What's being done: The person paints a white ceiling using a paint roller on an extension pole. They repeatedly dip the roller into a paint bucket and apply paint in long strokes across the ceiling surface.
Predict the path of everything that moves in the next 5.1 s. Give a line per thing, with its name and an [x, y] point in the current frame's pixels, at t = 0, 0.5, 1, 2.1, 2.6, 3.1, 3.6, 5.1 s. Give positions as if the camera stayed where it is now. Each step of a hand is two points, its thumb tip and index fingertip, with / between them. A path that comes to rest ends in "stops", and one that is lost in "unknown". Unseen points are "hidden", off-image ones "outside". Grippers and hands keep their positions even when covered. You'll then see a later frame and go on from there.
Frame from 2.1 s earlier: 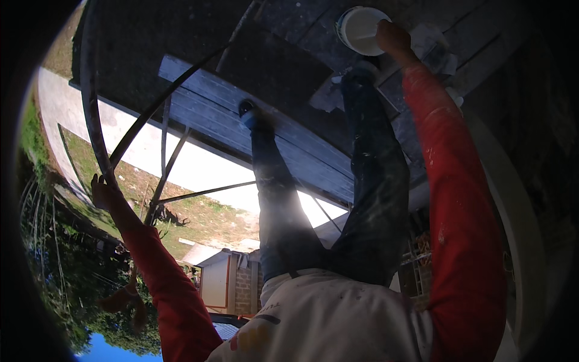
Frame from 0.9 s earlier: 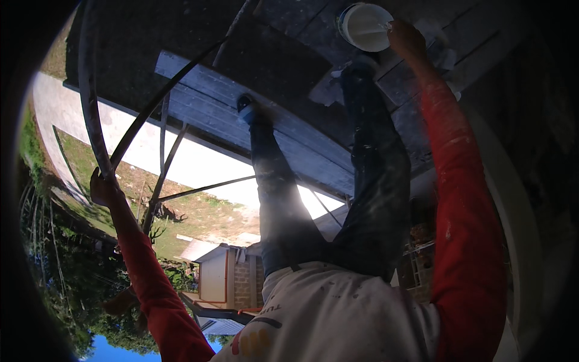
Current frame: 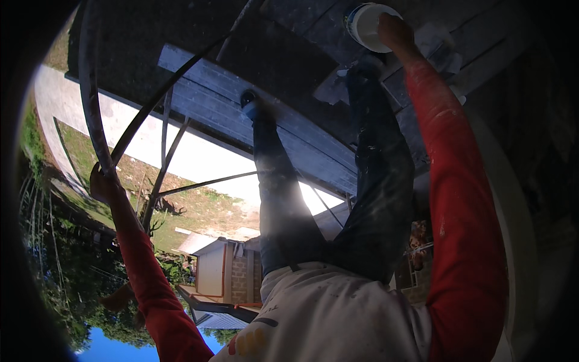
small white paint roller: [373, 33] [382, 30] [389, 26] [384, 28] [387, 27] [393, 28] [395, 29] [526, 230]
left hand: [107, 164]/[95, 163] [106, 170]/[97, 166] [106, 166]/[96, 166] [108, 168]/[99, 167] [107, 166]/[100, 167] [108, 161]/[103, 163] [108, 156]/[100, 156] [117, 147]/[113, 146]
right hand: [381, 23]/[383, 22] [392, 23]/[396, 22] [400, 23]/[404, 23] [400, 27]/[400, 24] [405, 27]/[405, 25] [408, 29]/[412, 27] [407, 30]/[411, 28] [390, 264]/[421, 232]

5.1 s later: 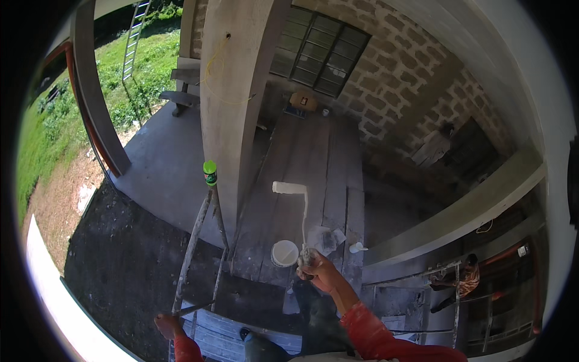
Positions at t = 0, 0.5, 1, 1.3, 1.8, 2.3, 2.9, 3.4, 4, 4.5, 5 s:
small white paint roller: [305, 222] [347, 133] [386, 14] outside outside outside outside [501, 42] outside outside outside
left hand: [168, 316]/[163, 317] [175, 305]/[158, 297] [168, 301]/[152, 297] [162, 289]/[147, 285] [167, 287]/[154, 288] [175, 307]/[166, 312] [165, 306]/[160, 312] unknown
right hand: [304, 267]/[301, 254] [340, 176]/[334, 169] [379, 47]/[376, 43] [415, 19]/[423, 10] [442, 11]/outside outside [467, 30]/[471, 14] [498, 73]/[505, 60] outside outside outside

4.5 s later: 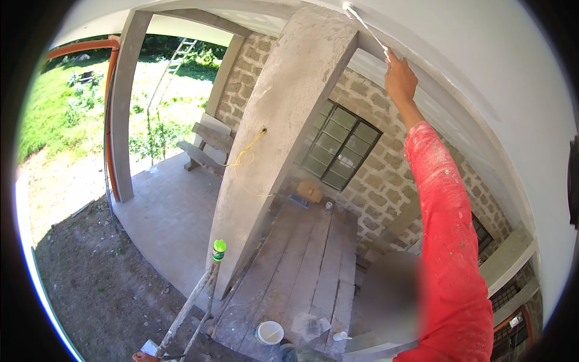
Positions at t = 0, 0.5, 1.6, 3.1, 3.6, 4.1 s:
small white paint roller: [371, 33] [408, 57] [496, 152] [367, 29] [437, 74] [478, 122]
right hand: [392, 64]/[387, 49] [423, 91]/[421, 76] [492, 181]/[498, 169] [391, 60]/[384, 44] [446, 108]/[446, 93] [478, 153]/[483, 141]

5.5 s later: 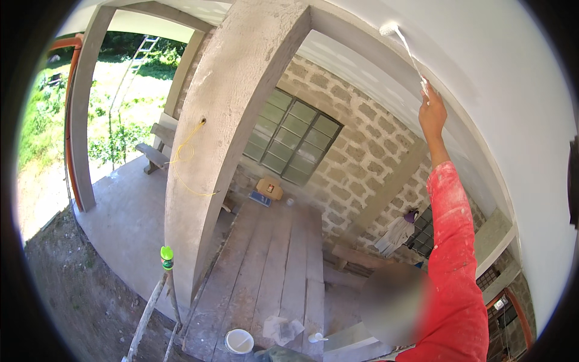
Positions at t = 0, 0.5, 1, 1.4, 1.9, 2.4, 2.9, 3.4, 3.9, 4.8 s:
small white paint roller: [413, 59] [351, 16] outside [367, 28] [426, 81] [466, 127] [449, 103] [374, 30] outside [459, 116]
right hand: [423, 93]/[424, 77] [377, 50]/[370, 31] [335, 26]/[327, 11] [385, 59]/[381, 42] [434, 111]/[436, 97] [464, 154]/[469, 143] [453, 137]/[458, 123] [393, 68]/[390, 50] [336, 27]/[329, 11] [458, 152]/[464, 139]

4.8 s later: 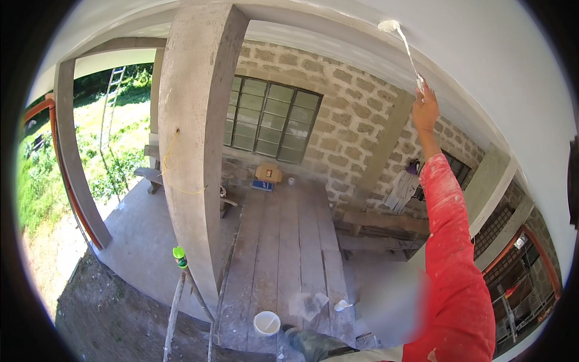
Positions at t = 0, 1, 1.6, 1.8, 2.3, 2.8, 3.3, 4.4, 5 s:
small white paint roller: [411, 58] [406, 54] [394, 43] [352, 23] outside outside [364, 28] [352, 21] [407, 50]
left hand: outside outside [147, 355]/[144, 356] [149, 360]/[147, 361] outside outside outside stops
right hand: [420, 93]/[422, 79] [421, 91]/[419, 73] [418, 88]/[415, 67] [382, 61]/[374, 41] [293, 24]/[279, 8] [274, 20]/[261, 4] [391, 72]/[385, 48] [381, 61]/[373, 40] [426, 97]/[425, 74]

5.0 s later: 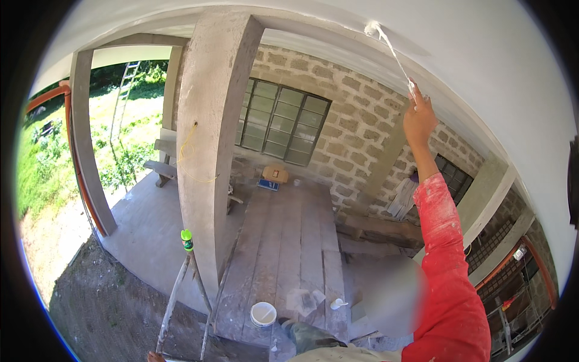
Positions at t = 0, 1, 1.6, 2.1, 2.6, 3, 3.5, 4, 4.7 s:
small white paint roller: [398, 61] [355, 42] [242, 7] [275, 12] [386, 52] [442, 91] [447, 97] [347, 33] [232, 5]
right hand: [415, 101]/[413, 81] [381, 83]/[374, 60] [274, 33]/[263, 16] [305, 42]/[295, 24] [407, 97]/[402, 72] [448, 132]/[451, 112] [450, 134]/[454, 117] [378, 79]/[368, 52] [267, 30]/[253, 12]

